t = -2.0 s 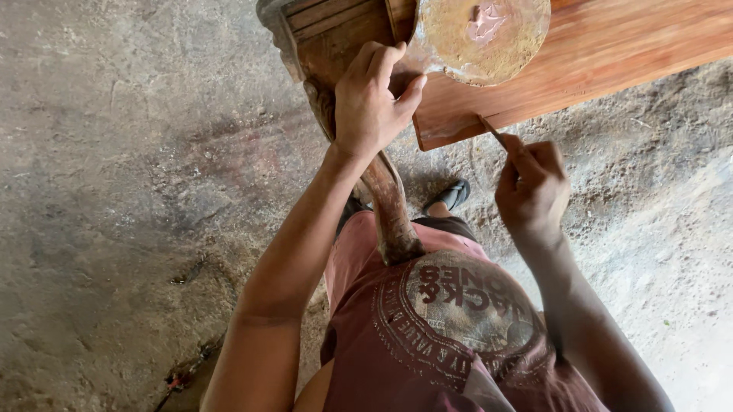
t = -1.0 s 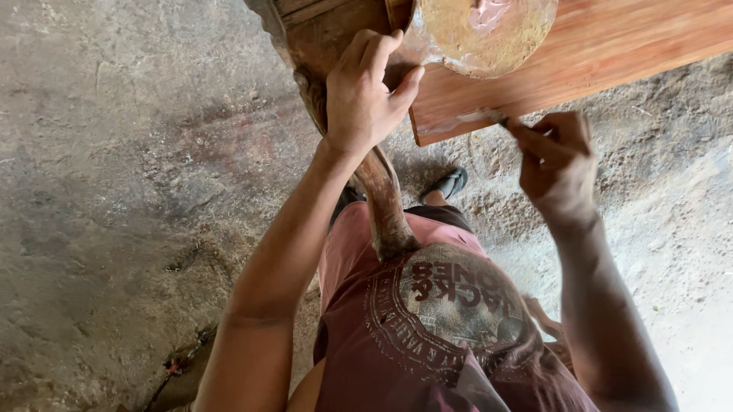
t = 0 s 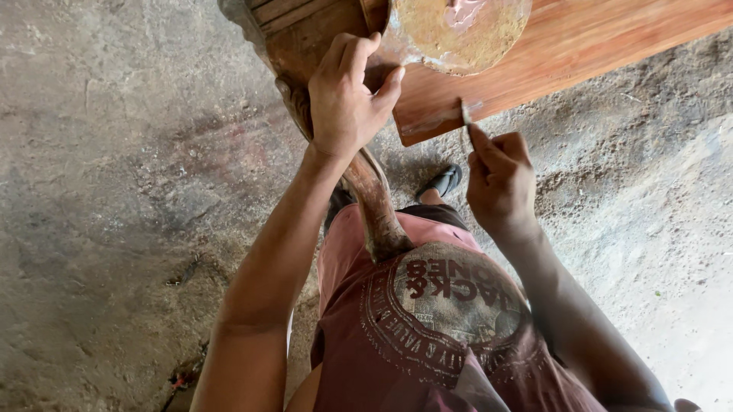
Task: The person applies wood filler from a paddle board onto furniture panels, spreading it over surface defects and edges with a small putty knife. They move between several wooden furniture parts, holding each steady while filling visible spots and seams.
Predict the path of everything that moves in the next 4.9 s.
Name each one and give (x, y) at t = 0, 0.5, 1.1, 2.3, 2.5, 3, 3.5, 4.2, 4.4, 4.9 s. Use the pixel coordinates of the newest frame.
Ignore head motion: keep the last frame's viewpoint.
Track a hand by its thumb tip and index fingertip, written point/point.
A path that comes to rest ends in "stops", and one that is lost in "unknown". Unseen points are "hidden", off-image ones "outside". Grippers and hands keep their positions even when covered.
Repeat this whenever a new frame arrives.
round wooden paddle with filler: (458, 23) (456, 16) (462, 10) (461, 3) (460, 3) (462, 7) stops
small putty knife: (470, 124) (433, 135) (418, 145) (463, 104) (437, 126) (468, 117) (425, 134) (467, 128) (448, 128) (515, 95)
left hand: (396, 69)/(377, 42) (396, 66)/(374, 42) (406, 58)/(382, 33) stops
right hand: (474, 153)/(472, 134) (450, 154)/(438, 140) (443, 155)/(420, 145) (481, 104)/(460, 105) (463, 140)/(446, 128) (487, 139)/(475, 124) (446, 157)/(434, 133) (467, 147)/(454, 129) (474, 140)/(462, 124) (524, 118)/(507, 103)

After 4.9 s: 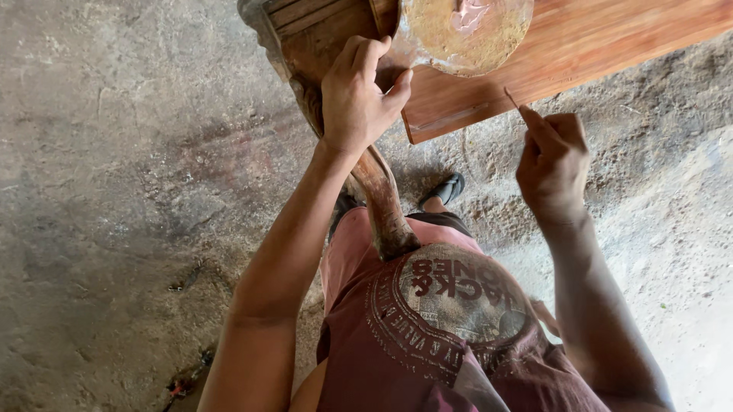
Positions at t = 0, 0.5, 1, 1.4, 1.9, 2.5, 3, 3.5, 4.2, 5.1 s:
small putty knife: (518, 106) (508, 106) (502, 115) (549, 107) (504, 119) (486, 127) (515, 112) (451, 133) (437, 135) (432, 139)
right hand: (526, 129)/(510, 114) (525, 104)/(505, 101) (521, 129)/(504, 113) (556, 129)/(547, 112) (506, 142)/(495, 141) (510, 141)/(502, 125) (521, 132)/(510, 116) (478, 154)/(466, 141) (470, 153)/(461, 152) (450, 139)/(425, 130)

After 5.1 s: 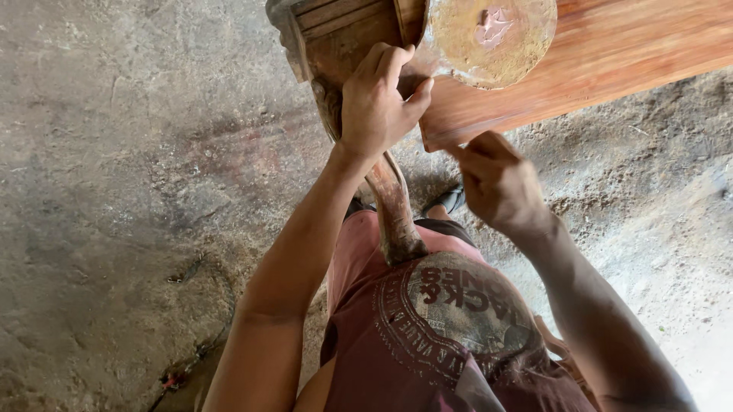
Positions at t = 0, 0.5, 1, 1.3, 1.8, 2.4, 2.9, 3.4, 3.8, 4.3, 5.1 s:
round wooden paddle with filler: (489, 33) (489, 34) (490, 33) (490, 36) (487, 36) (487, 31) (481, 17) (436, 24) (644, 96) (730, 29) outside
small putty knife: (454, 151) (456, 142) (470, 142) (445, 150) (469, 150) (552, 125) (490, 164) (625, 225) (699, 235) outside outside
left hand: (429, 79)/(411, 53) (429, 80)/(411, 54) (430, 79)/(412, 53) (429, 82)/(410, 55) (427, 80)/(408, 54) (423, 79)/(406, 53) (425, 81)/(398, 40) (394, 109)/(371, 94) (621, 183)/(606, 177) (687, 121)/(670, 109) outside
right hand: (471, 153)/(448, 142) (486, 151)/(466, 144) (490, 151)/(470, 135) (463, 168)/(450, 151) (489, 169)/(477, 151) (551, 150)/(549, 129) (503, 173)/(489, 161) (620, 234)/(620, 221) (701, 243)/(705, 230) outside outside

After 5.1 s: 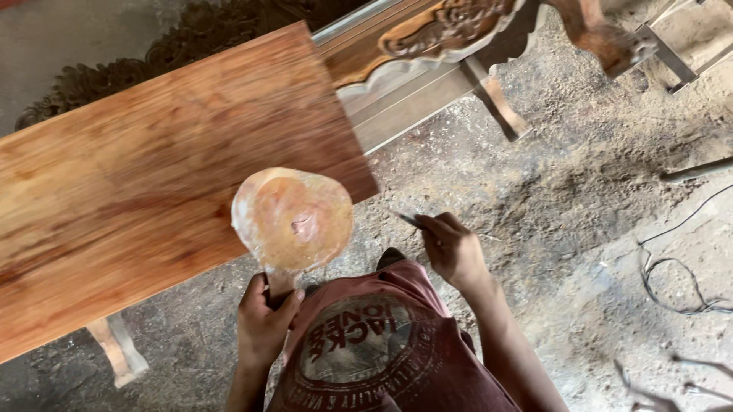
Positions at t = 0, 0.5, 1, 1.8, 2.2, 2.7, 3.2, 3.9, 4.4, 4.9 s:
round wooden paddle with filler: (292, 222) (318, 269) (339, 354) outside outside outside outside outside outside outside
small putty knife: (411, 221) (444, 242) (424, 297) (372, 284) outside outside outside outside outside outside
left hand: (298, 292)/(287, 285) (351, 344)/(335, 344) outside outside outside outside outside outside outside outside
right hand: (427, 224)/(417, 221) (455, 240)/(443, 239) (435, 300)/(423, 297) (384, 278)/(374, 277) (386, 406)/outside outside outside outside outside outside

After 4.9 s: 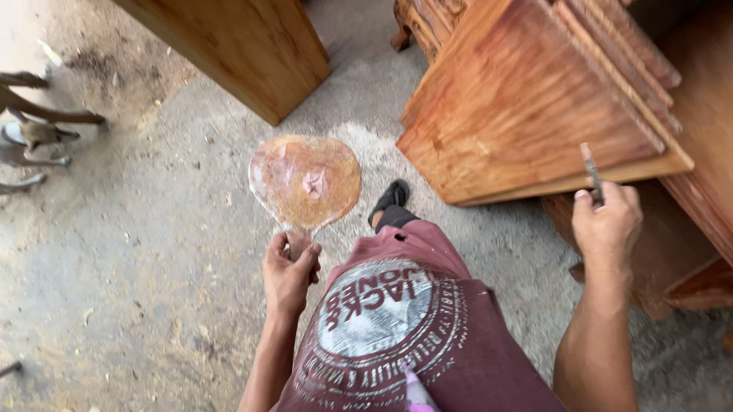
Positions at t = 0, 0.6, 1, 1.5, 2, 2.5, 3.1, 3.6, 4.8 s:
round wooden paddle with filler: (305, 183) (296, 62) (297, 28) (312, 14) (345, 14) (347, 67) (416, 129) (447, 123) outside
small putty knife: (592, 174) (585, 111) (585, 158) (519, 231) (512, 215) (552, 257) outside hidden (585, 122)
reddish-orange wooden panel: (527, 120) (521, 104) (492, 129) (465, 171) (473, 181) (528, 216) (664, 298) hidden (702, 218)
light orange wooden panel: (624, 172) (624, 172) (624, 172) (624, 172) (624, 172) (624, 172) (624, 172) (624, 172) (549, 126)
left hand: (317, 244)/(306, 243) (289, 122)/(282, 116) (280, 78)/(275, 77) (287, 61)/(280, 58) (312, 64)/(305, 60) (344, 141)/(333, 133) (409, 203)/(397, 195) (431, 203)/(417, 190) (360, 33)/(356, 23)
right hand: (582, 195)/(593, 188) (577, 131)/(628, 98) (559, 171)/(572, 174) (495, 223)/(512, 227) (494, 232)/(519, 229) (550, 263)/(565, 257) (701, 328)/outside unknown

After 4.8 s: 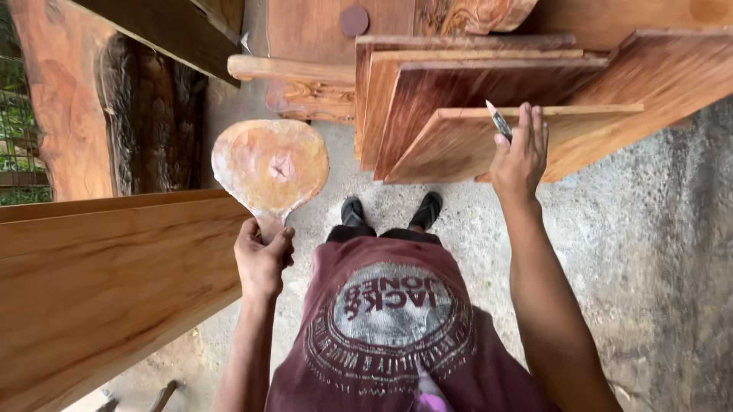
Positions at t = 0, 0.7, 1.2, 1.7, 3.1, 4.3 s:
round wooden paddle with filler: (270, 168) (291, 151) (282, 165) (292, 158) (341, 101) (393, 109)
small putty knife: (500, 122) (515, 121) (494, 90) (492, 71) (495, 171) (449, 127)
light orange wooden panel: (475, 140) (493, 159) (491, 122) (493, 121) (556, 221) (492, 250)
dark red-brown wooden panel: (470, 89) (470, 89) (470, 89) (462, 77) (497, 214) (494, 242)
orange-brown wooden panel: (458, 57) (458, 57) (458, 57) (458, 57) (471, 194) (472, 218)
left hand: (290, 231)/(278, 225) (306, 217)/(293, 210) (309, 227)/(297, 226) (313, 221)/(301, 221) (392, 159)/(375, 166) (417, 176)/(394, 168)
right hand: (498, 124)/(526, 89) (511, 129)/(519, 131) (503, 84)/(506, 60) (500, 75)/(504, 59) (503, 185)/(508, 183) (477, 135)/(462, 123)

